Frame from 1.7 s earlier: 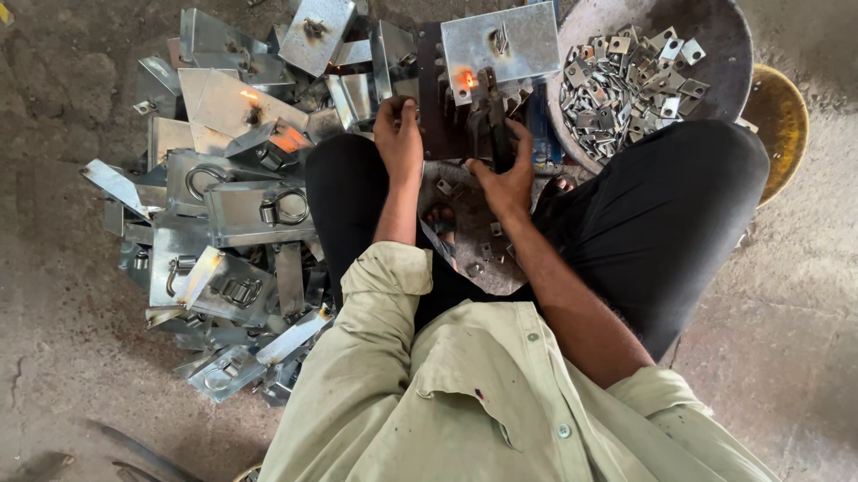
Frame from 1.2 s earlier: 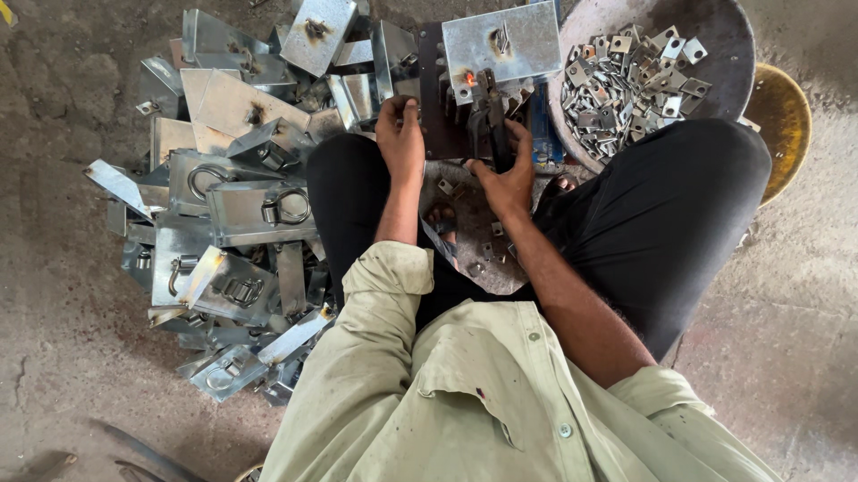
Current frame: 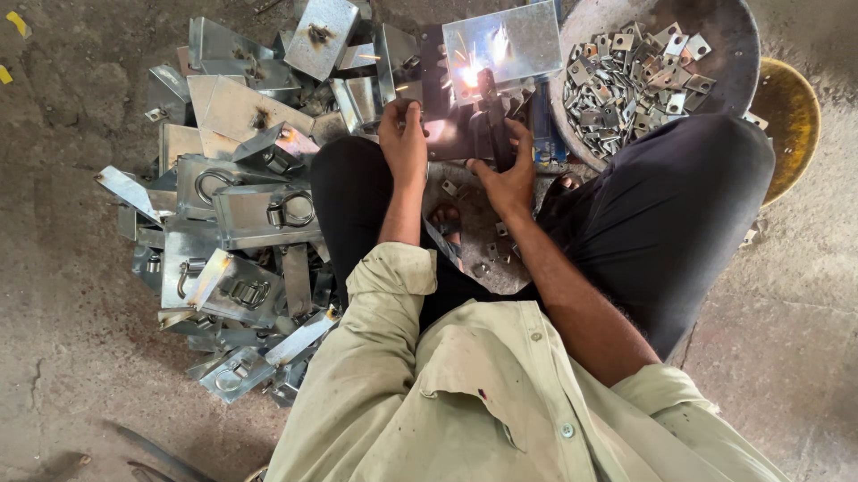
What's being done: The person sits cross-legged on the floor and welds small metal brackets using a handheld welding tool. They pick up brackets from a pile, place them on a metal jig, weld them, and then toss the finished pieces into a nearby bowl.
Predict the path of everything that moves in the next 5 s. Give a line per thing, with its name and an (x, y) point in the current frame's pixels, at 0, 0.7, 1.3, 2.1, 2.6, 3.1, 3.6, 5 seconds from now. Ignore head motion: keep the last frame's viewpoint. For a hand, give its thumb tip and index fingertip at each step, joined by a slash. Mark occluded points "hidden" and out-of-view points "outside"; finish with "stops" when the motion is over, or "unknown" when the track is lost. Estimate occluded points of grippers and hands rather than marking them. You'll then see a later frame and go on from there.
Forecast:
black welding electrode holder: (496, 123) (496, 128) (501, 123) (546, 106) (591, 113) (613, 105) (539, 118) (523, 123)
shiny metal box with loop: (503, 48) (503, 48) (503, 48) (503, 48) (485, 72) (488, 53) (445, 37) (450, 37)
left hand: (413, 104)/(418, 104) (415, 109)/(417, 109) (420, 107)/(424, 109) (429, 76)/(425, 71) (422, 65)/(424, 76) (449, 83)/(456, 71) (436, 78)/(439, 78) (444, 77)/(448, 74)
right hand: (471, 164)/(506, 122) (472, 165)/(509, 123) (474, 166)/(510, 123) (525, 141)/(561, 115) (575, 136)/(602, 116) (582, 134)/(627, 108) (505, 150)/(551, 105) (494, 156)/(535, 111)

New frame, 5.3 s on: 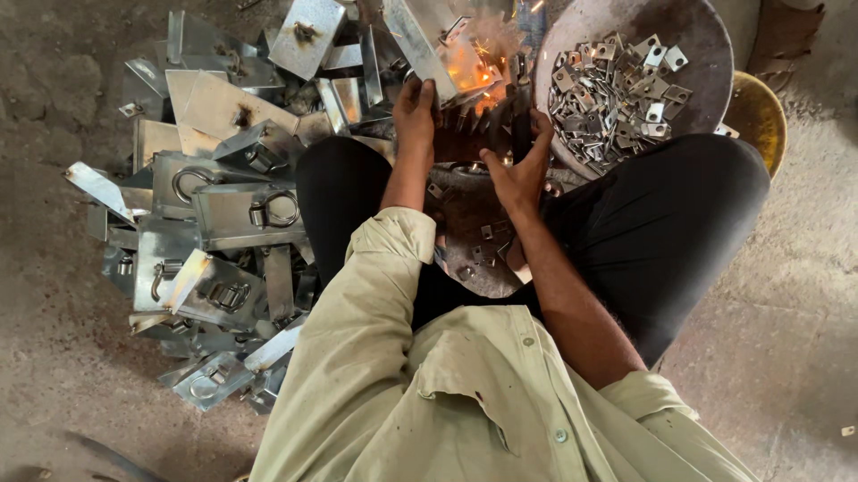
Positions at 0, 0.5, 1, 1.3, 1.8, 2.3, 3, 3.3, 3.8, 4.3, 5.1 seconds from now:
black welding electrode holder: (519, 118) (510, 126) (507, 126) (507, 130) (505, 131) (505, 129) (555, 115) (604, 108) (756, 101) (723, 98) (718, 103)
shiny metal box with loop: (434, 46) (437, 48) (438, 48) (437, 46) (437, 47) (437, 48) (439, 41) (468, 54) (471, 39) (506, 26) (506, 26)
left hand: (428, 82)/(433, 78) (433, 82)/(437, 78) (431, 80)/(434, 75) (431, 80)/(431, 75) (430, 82)/(426, 76) (431, 82)/(427, 82) (451, 73)/(452, 72) (486, 88)/(485, 106) (427, 85)/(400, 71) (583, 123)/(584, 102) (501, 156)/(492, 156)
right hand: (483, 152)/(529, 110) (478, 159)/(520, 117) (476, 159)/(520, 116) (477, 157)/(521, 117) (475, 162)/(514, 119) (477, 160)/(517, 118) (546, 138)/(566, 112) (593, 131)/(611, 108) (767, 128)/(753, 103) (731, 125)/(711, 101) (734, 115)/(697, 105)

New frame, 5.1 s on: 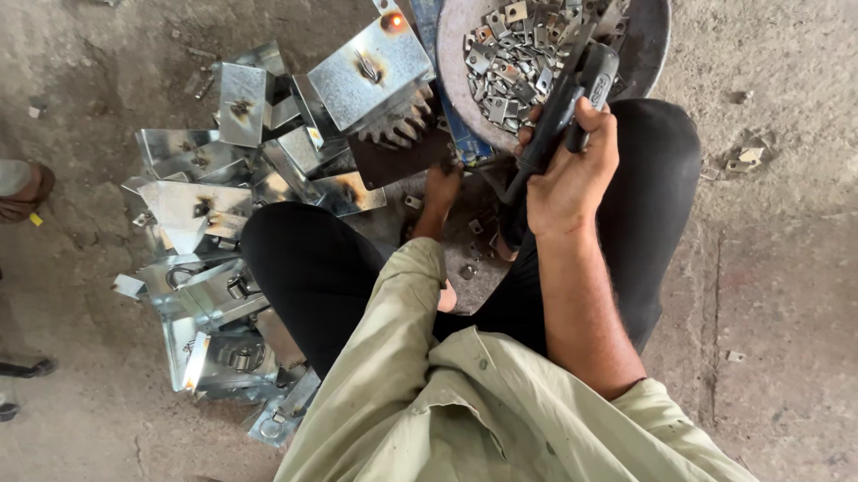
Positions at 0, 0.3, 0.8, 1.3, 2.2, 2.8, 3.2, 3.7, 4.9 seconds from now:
black welding electrode holder: (574, 96) (563, 96) (567, 101) (551, 113) (504, 125) (526, 124) (453, 132) (463, 137) (436, 164)
long thin welding rod: hidden hidden hidden (471, 185) (505, 259) (345, 144) (412, 183) (258, 197) (212, 243)
left hand: (462, 162)/(456, 162) (474, 159)/(462, 159) (469, 156)/(460, 163) (480, 204)/(474, 198) (511, 240)/(512, 235) (370, 154)/(373, 131) (403, 170)/(413, 160) (242, 205)/(244, 190) (229, 233)/(228, 213)
right hand: (593, 106)/(555, 104) (587, 101)/(545, 101) (584, 104)/(549, 100) (555, 116)/(542, 105) (510, 141)/(507, 101) (484, 163)/(491, 125) (453, 159)/(477, 127) (450, 190)/(445, 157) (430, 212)/(417, 176)

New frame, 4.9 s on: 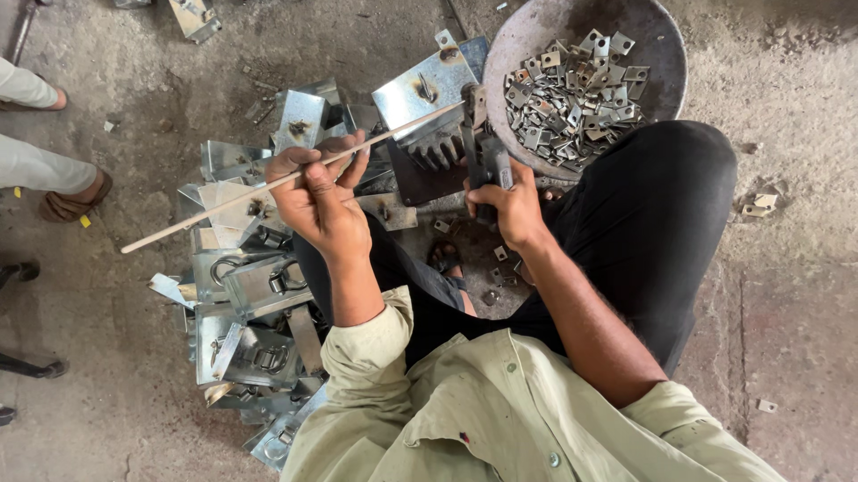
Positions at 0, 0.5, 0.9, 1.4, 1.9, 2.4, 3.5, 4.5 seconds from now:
black welding electrode holder: (485, 154) (483, 155) (506, 139) (508, 143) (575, 178) (557, 217) (544, 184) (567, 224)
long thin welding rod: (295, 174) (295, 169) (346, 99) (380, 106) (506, 81) (481, 110) (482, 88) (484, 121)
left hand: (313, 165)/(312, 153) (319, 157)/(318, 144) (344, 148)/(330, 138) (344, 109)/(320, 87) (394, 172)/(383, 156) (358, 171)/(353, 165) (364, 170)/(362, 166) (367, 166)/(365, 161)
right hand: (475, 196)/(465, 165) (472, 196)/(464, 166) (485, 186)/(493, 154) (486, 200)/(504, 155) (537, 213)/(611, 146) (530, 241)/(587, 176) (520, 207)/(565, 147) (545, 245)/(582, 205)

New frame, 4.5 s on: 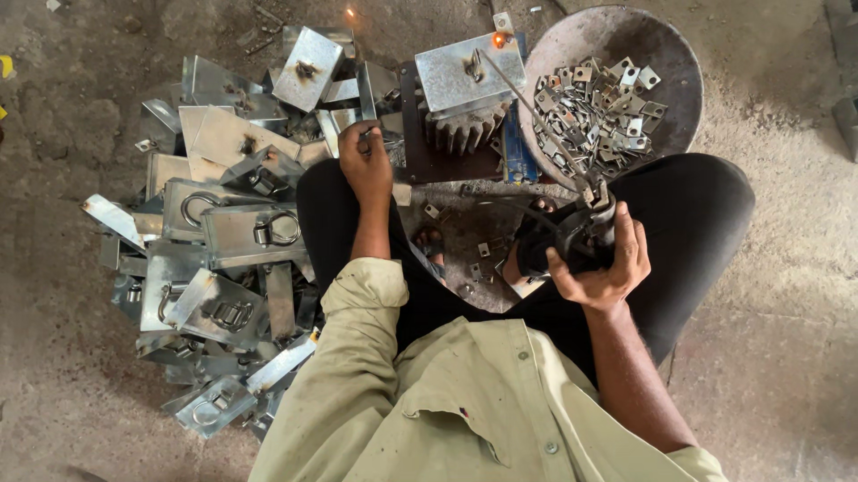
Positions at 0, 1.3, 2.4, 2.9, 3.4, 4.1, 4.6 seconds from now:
black welding electrode holder: (587, 228) (583, 220) (774, 196) (797, 172) (730, 151) (601, 169) (607, 175)
long thin welding rod: (531, 110) (524, 107) hidden outside (729, 55) (558, 81) (548, 104)
small metal tab with hole: hidden hidden hidden hidden (533, 137) (432, 126) (435, 126)
left hand: (376, 129)/(375, 123) (376, 128)/(377, 126) (517, 154)/(516, 142) (560, 132)/(563, 117) (530, 149)/(522, 144) (434, 133)/(433, 141) (434, 133)/(434, 137)
right hand: (557, 245)/(611, 212) (549, 234)/(593, 207) (737, 200)/(830, 197) (747, 186)/(825, 178) (653, 193)/(755, 165) (556, 204)/(637, 152) (557, 209)/(638, 163)

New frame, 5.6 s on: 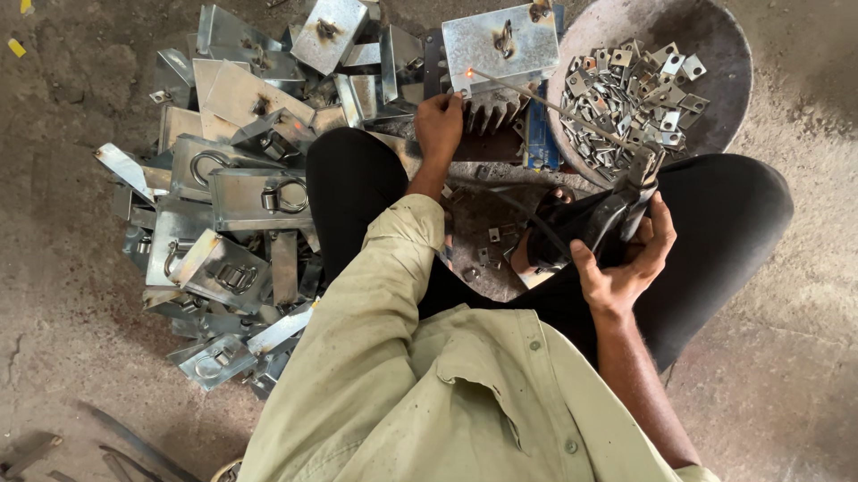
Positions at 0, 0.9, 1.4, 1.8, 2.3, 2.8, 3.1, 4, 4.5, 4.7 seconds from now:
black welding electrode holder: (621, 212) (627, 207) (637, 204) (631, 202) (679, 196) (699, 200) (703, 204) (687, 249) (603, 219) (596, 211)
shiny metal box with loop: (501, 46) (501, 46) (501, 46) (501, 46) (501, 46) (505, 43) (486, 80) (463, 33) (444, 36) (443, 37)
long thin welding rod: (556, 110) (561, 116) (569, 112) (566, 112) (621, 74) (665, 72) (678, 77) (637, 96) (577, 115) (565, 108)
small metal tab with hole: (463, 87) hidden hidden hidden (465, 86) (462, 85) (492, 139) (515, 74) (501, 62) (501, 62)
left hand: (457, 92)/(459, 104) (453, 103)/(449, 97) (454, 102)/(450, 99) (455, 101)/(450, 98) (457, 89)/(456, 97) (444, 18)/(429, 12) (422, 44)/(425, 76) (450, 78)/(449, 70) (436, 70)/(433, 62) (436, 71)/(432, 64)
right hand: (576, 241)/(657, 200) (578, 239)/(658, 198) (590, 236)/(668, 194) (586, 234)/(662, 193) (616, 224)/(709, 199) (632, 222)/(724, 209) (638, 224)/(729, 210) (612, 270)/(728, 245) (566, 235)/(634, 193) (560, 228)/(626, 184)

